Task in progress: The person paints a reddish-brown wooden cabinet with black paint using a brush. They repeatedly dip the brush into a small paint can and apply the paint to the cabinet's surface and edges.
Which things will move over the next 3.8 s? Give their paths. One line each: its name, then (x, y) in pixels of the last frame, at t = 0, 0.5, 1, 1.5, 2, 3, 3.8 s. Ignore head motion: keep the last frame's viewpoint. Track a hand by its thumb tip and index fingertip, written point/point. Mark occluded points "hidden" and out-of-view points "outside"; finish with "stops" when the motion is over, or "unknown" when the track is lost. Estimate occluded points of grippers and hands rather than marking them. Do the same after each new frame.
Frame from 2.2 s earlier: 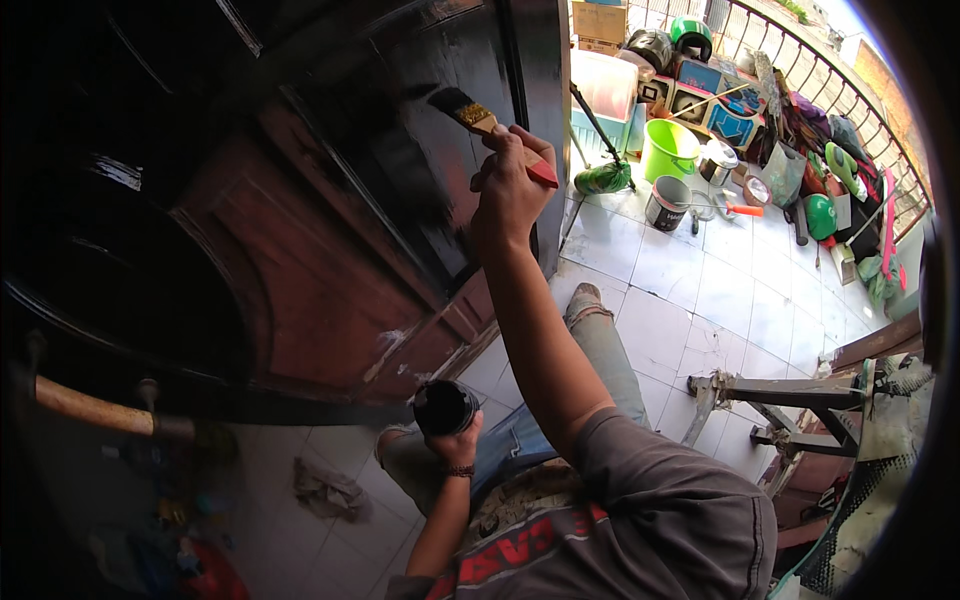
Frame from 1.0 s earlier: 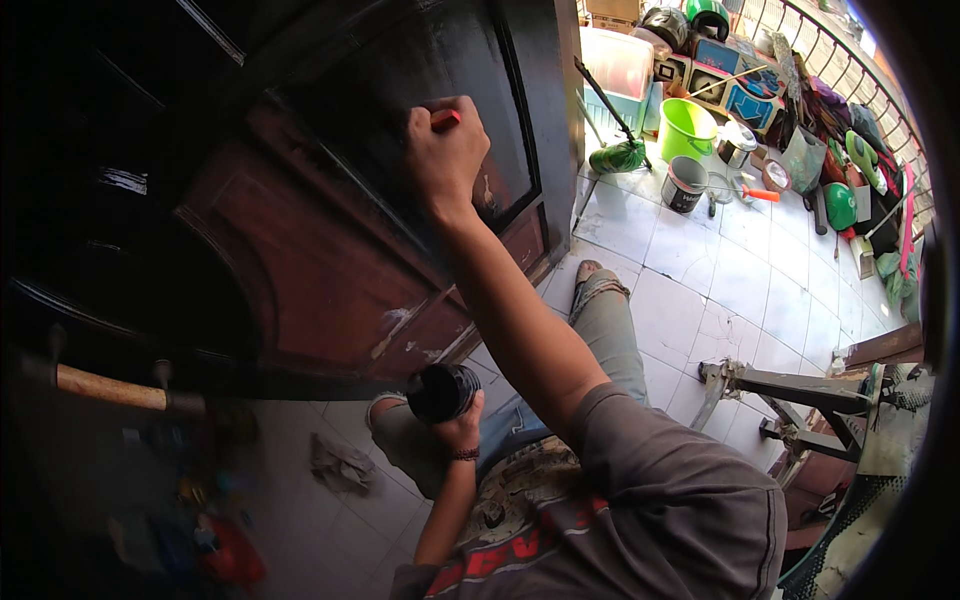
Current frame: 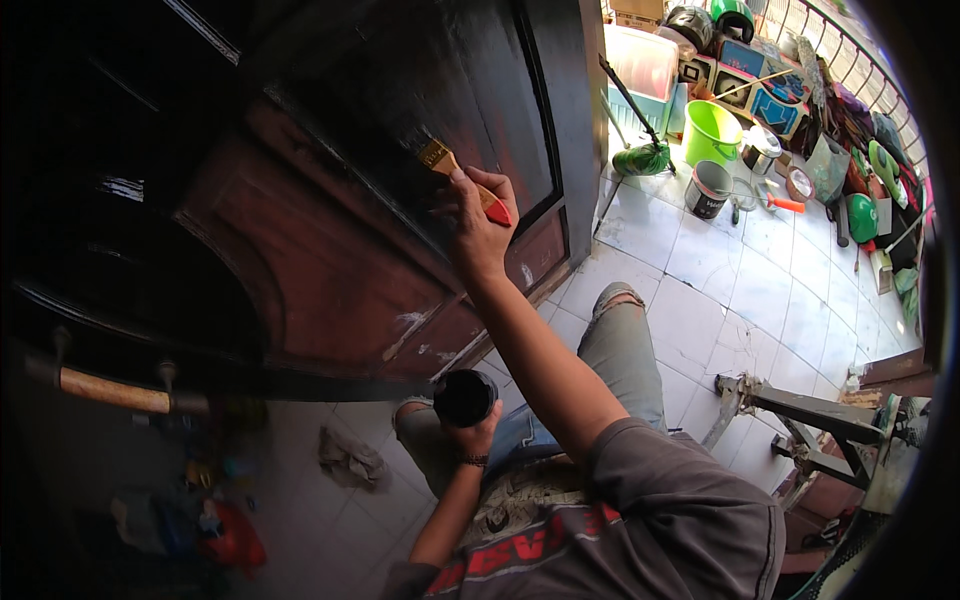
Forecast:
paintbrush with red-tipped wooden handle: (458, 174) (476, 52) (507, 174) (526, 187) (540, 291) (491, 386) (492, 370)
small black paint can: (465, 397) (467, 397) (470, 398) (465, 394) (479, 369) (485, 379) (488, 373)
left hand: (499, 401)/(455, 381) (501, 403)/(458, 383) (504, 406)/(453, 383) (500, 402)/(461, 378) (496, 378)/(447, 352) (491, 381)/(448, 363) (481, 381)/(445, 365)
right hand: (460, 172)/(464, 173) (474, 51)/(480, 52) (506, 167)/(511, 171) (534, 177)/(539, 181) (548, 282)/(549, 272) (500, 379)/(481, 387) (490, 372)/(486, 365)

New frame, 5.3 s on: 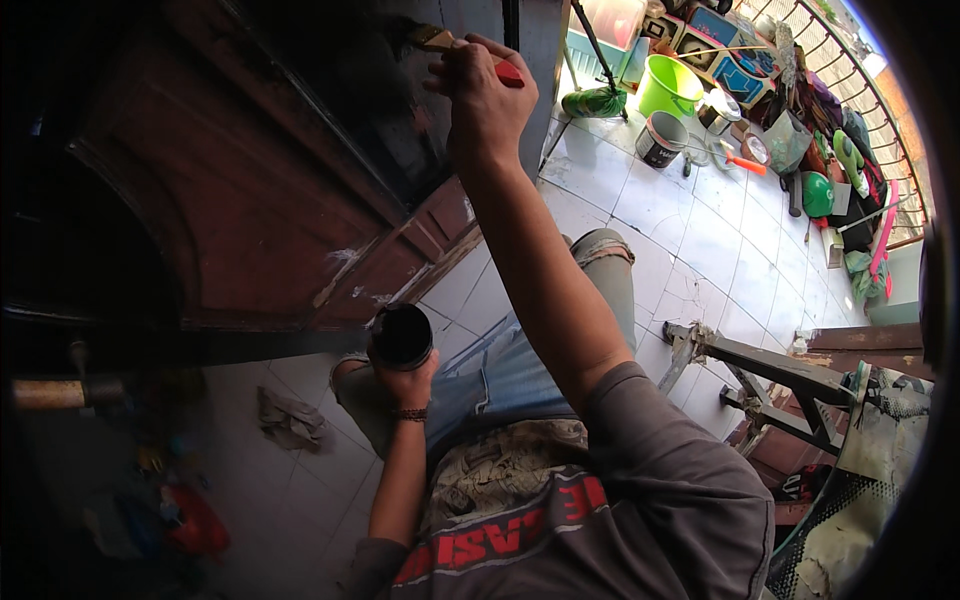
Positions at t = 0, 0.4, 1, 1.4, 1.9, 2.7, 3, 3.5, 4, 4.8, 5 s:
paintbrush with red-tipped wooden handle: (458, 51) (491, 153) (479, 169) (460, 111) (454, 90) (465, 173) outside (447, 43) (473, 149) (470, 51) (480, 58)
right hand: (471, 56)/(474, 52) (498, 143)/(500, 144) (481, 157)/(483, 158) (475, 112)/(474, 109) (469, 105)/(468, 100) (472, 161)/(475, 161) outside (457, 43)/(463, 41) (468, 129)/(472, 132) (481, 57)/(481, 54) (502, 72)/(497, 67)

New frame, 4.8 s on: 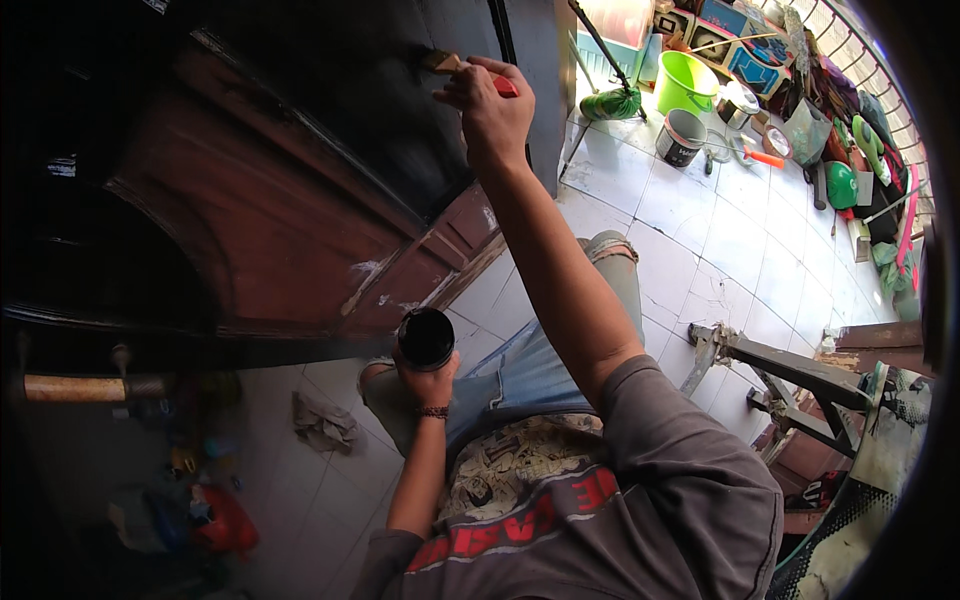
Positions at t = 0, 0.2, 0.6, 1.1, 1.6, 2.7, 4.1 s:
paintbrush with red-tipped wooden handle: (465, 70) (474, 78) (479, 118) (501, 176) (497, 194) (472, 134) (496, 160)
right hand: (475, 77)/(477, 72) (495, 89)/(492, 84) (487, 116)/(490, 114) (503, 169)/(506, 168) (496, 181)/(496, 180) (484, 141)/(488, 136) (506, 162)/(508, 159)

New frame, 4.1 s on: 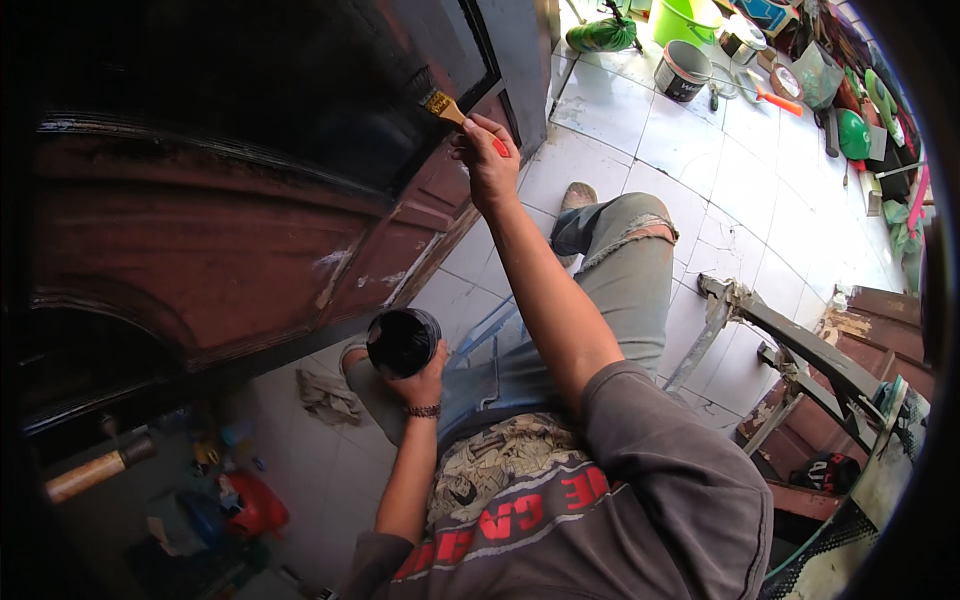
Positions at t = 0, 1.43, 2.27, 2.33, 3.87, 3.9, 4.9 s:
paintbrush with red-tipped wooden handle: (458, 118) (455, 106) (486, 158) (482, 147) (471, 96) (488, 112) (479, 216)
small black paint can: (403, 342) (395, 355) (402, 351) (403, 346) (411, 341) (412, 341) (422, 304)
left hand: (445, 343)/(388, 325) (439, 350)/(378, 338) (444, 350)/(384, 333) (444, 344)/(383, 329) (452, 343)/(396, 327) (452, 342)/(396, 325) (446, 317)/(387, 297)
right hand: (469, 120)/(472, 115) (470, 99)/(473, 100) (494, 153)/(500, 152) (485, 137)/(489, 138) (483, 105)/(483, 104) (486, 102)/(488, 102) (493, 215)/(493, 196)

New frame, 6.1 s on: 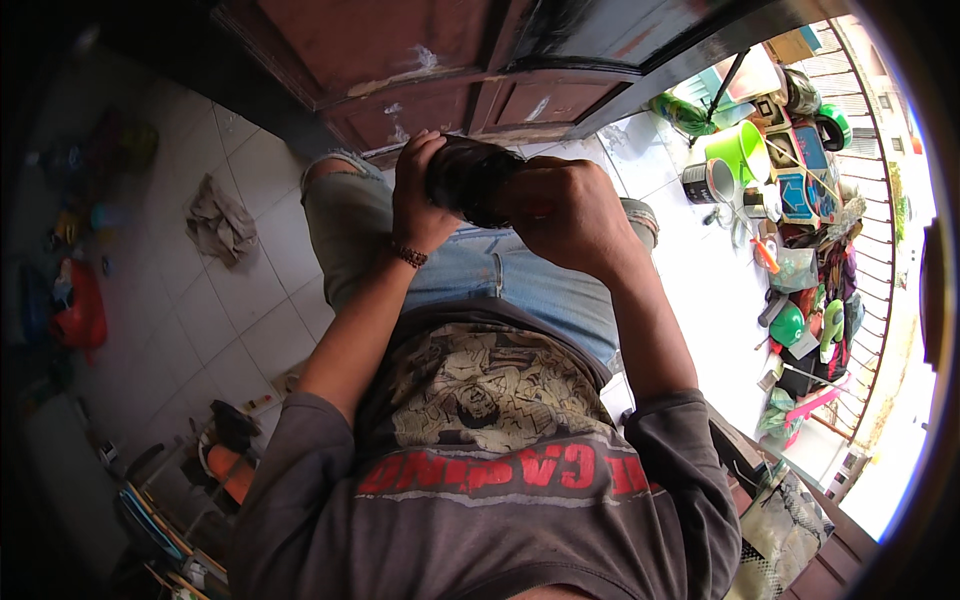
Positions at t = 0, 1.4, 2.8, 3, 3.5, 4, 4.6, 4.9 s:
paintbrush with red-tipped wooden handle: (507, 195) (526, 185) (526, 188) (510, 192) (523, 193) (528, 174) (560, 168) (581, 163)
right hand: (529, 210)/(508, 202) (548, 192)/(539, 188) (544, 201)/(531, 192) (529, 197)/(514, 193) (530, 202)/(520, 191) (537, 187)/(532, 172) (565, 170)/(571, 157) (589, 157)/(595, 152)

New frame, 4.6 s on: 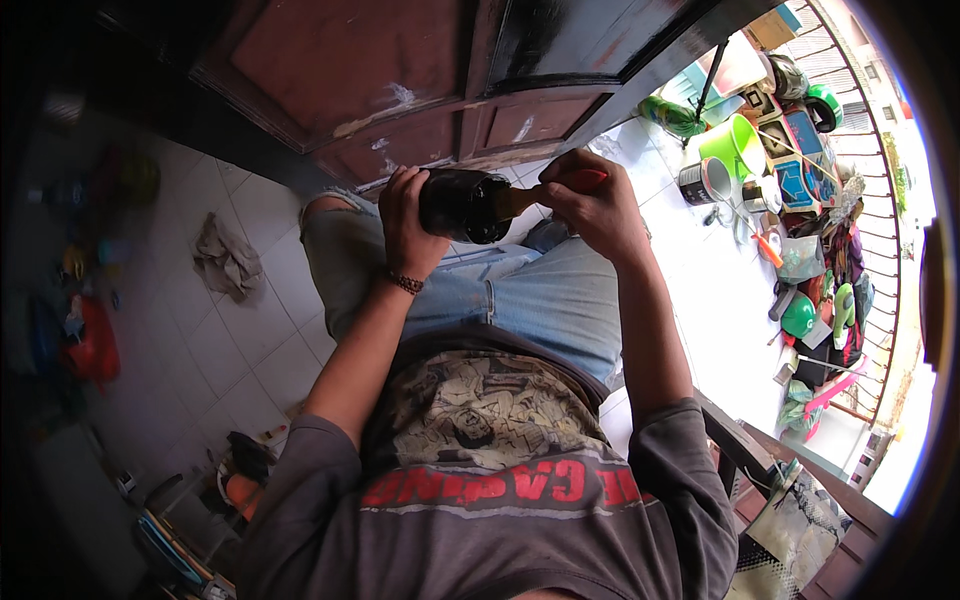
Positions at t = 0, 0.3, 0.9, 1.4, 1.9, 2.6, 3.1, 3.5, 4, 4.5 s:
paintbrush with red-tipped wooden handle: (537, 193) (557, 185) (659, 41) (659, 46) (605, 94) (591, 92) (572, 115) (584, 125) (605, 89) (595, 100)
small black paint can: (454, 202) (448, 199) (407, 199) (410, 202) (403, 205) (406, 206) (399, 211) (396, 210) (401, 208) (391, 207)
right hand: (541, 195)/(547, 180) (564, 179)/(571, 172) (666, 65)/(661, 63) (667, 57)/(661, 56) (610, 95)/(609, 98) (602, 104)/(600, 104) (581, 121)/(579, 121) (591, 126)/(590, 129) (616, 92)/(614, 94) (599, 113)/(597, 114)

